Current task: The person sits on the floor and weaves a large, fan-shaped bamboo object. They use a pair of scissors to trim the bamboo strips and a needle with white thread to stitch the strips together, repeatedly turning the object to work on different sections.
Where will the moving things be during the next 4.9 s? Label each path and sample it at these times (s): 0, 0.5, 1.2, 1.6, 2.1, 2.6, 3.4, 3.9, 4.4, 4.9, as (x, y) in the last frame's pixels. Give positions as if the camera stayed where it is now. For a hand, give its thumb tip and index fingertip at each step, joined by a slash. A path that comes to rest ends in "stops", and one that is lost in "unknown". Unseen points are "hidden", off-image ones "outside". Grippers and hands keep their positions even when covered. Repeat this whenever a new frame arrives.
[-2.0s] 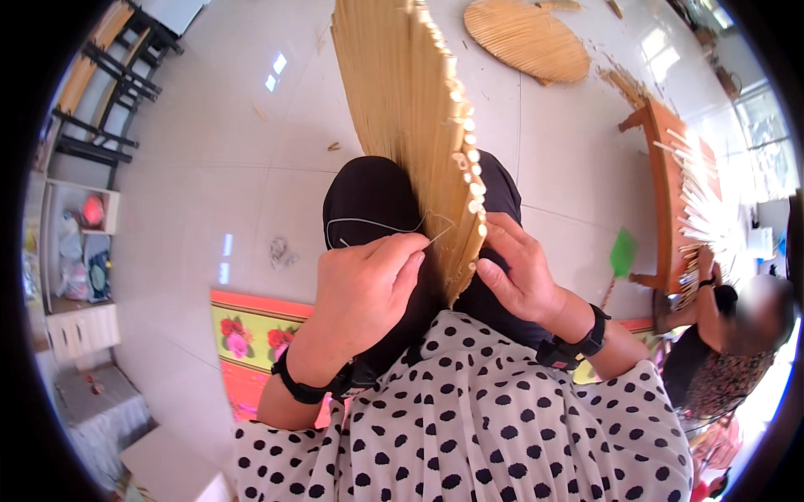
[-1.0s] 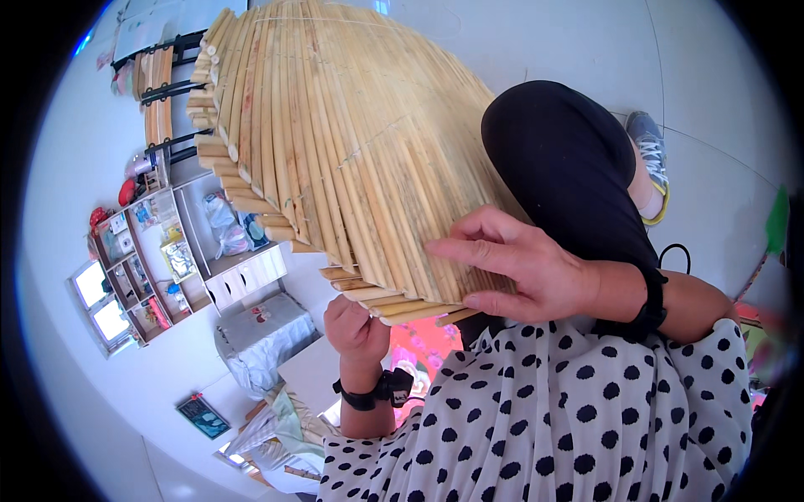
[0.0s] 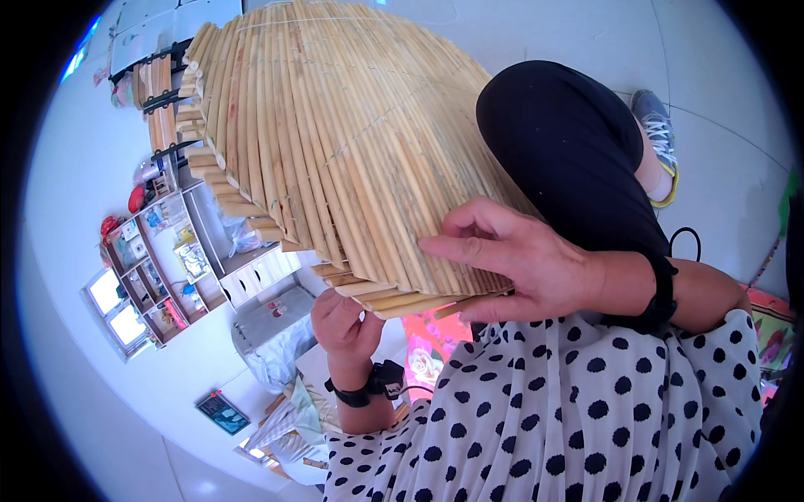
large round woven bamboo panel: (345, 151) (344, 139) (373, 68) (382, 48) (389, 43) (385, 53) (367, 58) (349, 85) (362, 97) (389, 67)
needle with white thread: hidden hidden (423, 161) (431, 151) (409, 174) (430, 159) (404, 167) (396, 196) (411, 211) (442, 208)
left hand: (385, 299)/(375, 289) (391, 262)/(386, 253) (405, 188)/(405, 164) (417, 182)/(416, 160) (407, 209)/(404, 194) (439, 169)/(403, 145) (393, 166)/(387, 151) (408, 234)/(387, 200) (410, 247)/(396, 220) (443, 238)/(429, 217)
right hand: (467, 315)/(426, 244) (457, 286)/(424, 212) (495, 185)/(489, 123) (513, 168)/(514, 123) (523, 162)/(529, 126) (511, 177)/(528, 127) (511, 199)/(499, 131) (471, 224)/(442, 153) (491, 219)/(451, 148) (526, 210)/(513, 117)

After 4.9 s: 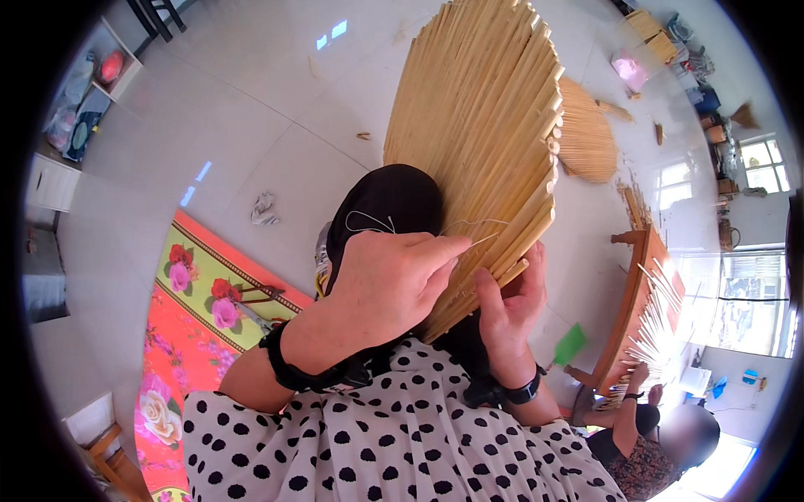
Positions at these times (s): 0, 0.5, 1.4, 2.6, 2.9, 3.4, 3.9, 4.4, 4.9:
large round woven bamboo panel: (477, 144) (475, 137) (479, 138) (476, 139) (455, 128) (385, 140) (368, 153) (388, 130) (384, 135)
needle with white thread: (481, 241) (487, 238) (494, 230) (480, 226) (430, 215) hidden hidden hidden (341, 228)
left hand: (447, 261)/(463, 241) (453, 257)/(470, 239) (456, 251)/(472, 231) (451, 248)/(470, 229) (402, 232)/(411, 221) (309, 214)/(321, 179) (243, 207)/(269, 178) (270, 201)/(294, 174) (332, 210)/(340, 210)
right hand: (481, 272)/(513, 223) (487, 272)/(513, 229) (489, 274)/(516, 229) (477, 274)/(512, 224) (437, 275)/(474, 215) (372, 315)/(393, 237) (379, 337)/(373, 265) (395, 329)/(393, 255) (383, 317)/(399, 240)

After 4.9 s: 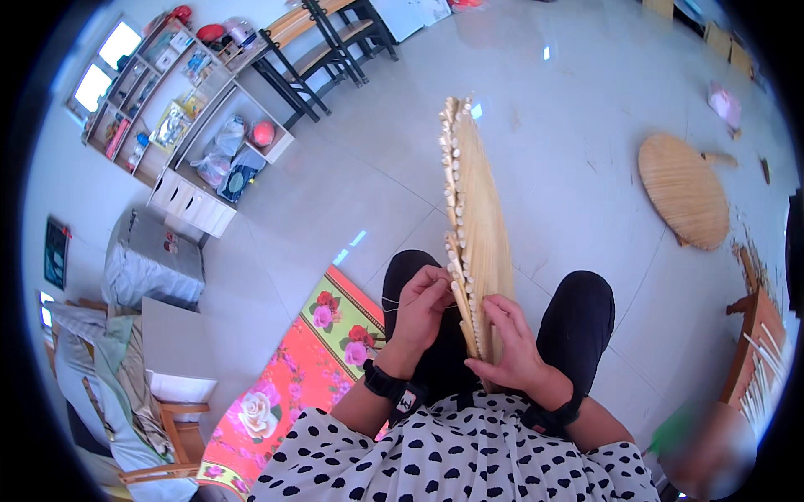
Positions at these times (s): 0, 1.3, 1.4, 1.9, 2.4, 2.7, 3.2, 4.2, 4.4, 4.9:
large round woven bamboo panel: (477, 226) (551, 239) (552, 239) (520, 227) (535, 230) (544, 233) stops
needle with white thread: (446, 291) (498, 289) (496, 289) (538, 289) (547, 311) (549, 313) (541, 323) (541, 321) (540, 321) (534, 319)
left hand: (441, 278)/(446, 279) (495, 294)/(497, 292) (493, 294)/(494, 292) (532, 303)/(533, 291) (540, 323)/(541, 321) (541, 312)/(539, 305) (525, 330)/(528, 324) (525, 328)/(531, 321) (524, 328)/(531, 321) (520, 326)/(524, 321)
right hand: (468, 362)/(484, 303) (566, 305)/(584, 278) (568, 304)/(585, 278) (547, 325)/(556, 298) (551, 342)/(567, 318) (551, 344)/(570, 317) (555, 350)/(573, 324) (551, 352)/(571, 324) stops

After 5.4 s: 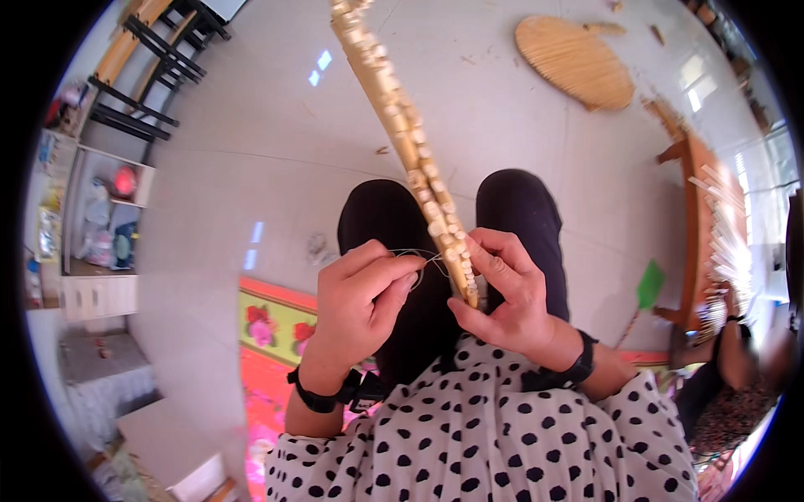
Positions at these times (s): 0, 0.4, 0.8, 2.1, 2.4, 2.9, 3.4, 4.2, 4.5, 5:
large round woven bamboo panel: (404, 144) (365, 174) (370, 172) (379, 169) (373, 171) (376, 170) (383, 168) (372, 171) (380, 167) (364, 177)
left hand: (410, 272)/(418, 261) (356, 297)/(357, 285) (354, 313)/(341, 294) (347, 315)/(347, 294) (352, 301)/(351, 280) (355, 296)/(350, 276) (357, 306)/(355, 285) (353, 301)/(359, 279) (358, 304)/(363, 280) (354, 298)/(351, 274)
right hand: (456, 300)/(459, 237) (424, 328)/(408, 257) (430, 310)/(410, 254) (431, 295)/(411, 258) (422, 294)/(406, 261) (420, 300)/(405, 262) (425, 291)/(411, 260) (412, 297)/(403, 253) (418, 300)/(408, 249) (417, 343)/(404, 250)

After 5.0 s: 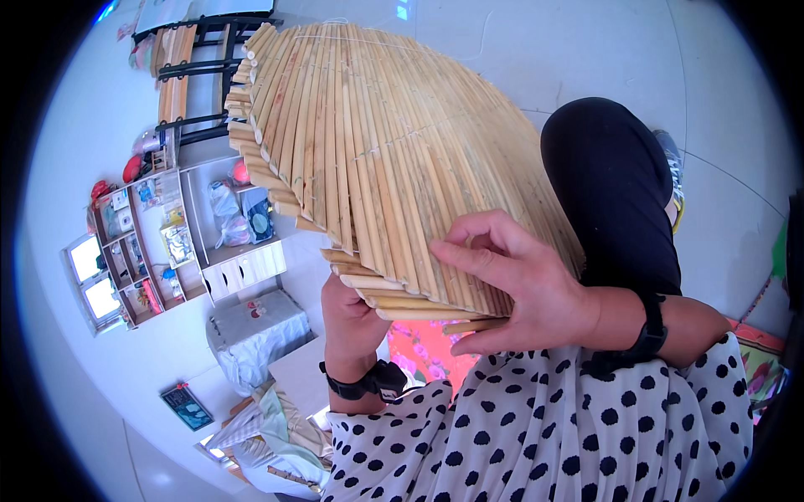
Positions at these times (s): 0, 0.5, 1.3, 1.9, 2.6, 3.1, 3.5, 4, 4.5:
large round woven bamboo panel: (389, 166) (396, 156) (399, 151) (387, 163) (403, 151) (401, 152) (406, 145) (401, 152) (400, 154)
left hand: (411, 283)/(407, 260) (406, 289)/(409, 265) (389, 289)/(405, 269) (398, 294)/(404, 268) (386, 285)/(397, 265) (393, 279)/(401, 263) (397, 282)/(405, 261) (394, 292)/(399, 271) (405, 286)/(400, 261)

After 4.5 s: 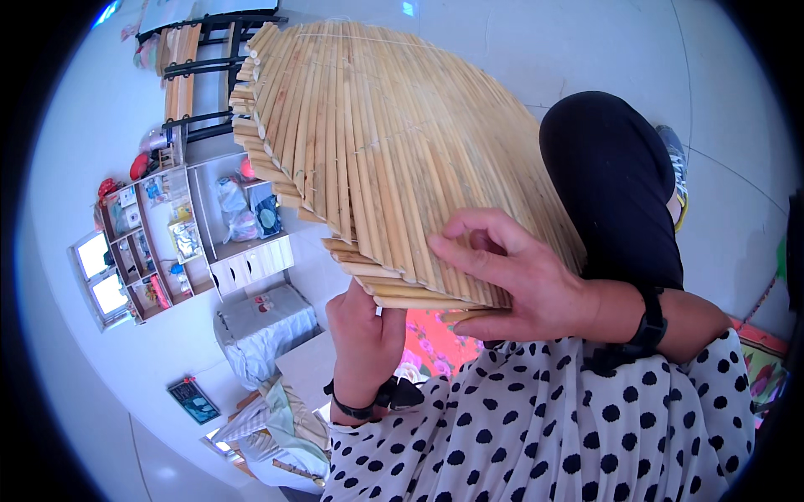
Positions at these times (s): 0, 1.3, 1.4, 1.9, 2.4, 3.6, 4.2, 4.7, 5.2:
large round woven bamboo panel: (392, 161) (415, 114) (420, 100) (445, 54) (417, 114) (451, 165) (440, 159) (513, 69) (509, 82)
left hand: (401, 288)/(395, 265) (511, 195)/(405, 148) (517, 187)/(394, 136) (477, 137)/(352, 85) (396, 121)/(309, 73) (395, 87)/(331, 25) (330, 122)/(274, 101) (441, 250)/(436, 245) (502, 260)/(488, 250)
right hand: (463, 327)/(435, 245) (543, 240)/(505, 183) (565, 221)/(526, 164) (523, 60)/outside (443, 38)/(412, 15) (460, 102)/(494, 63) (436, 62)/(501, 43) outside outside

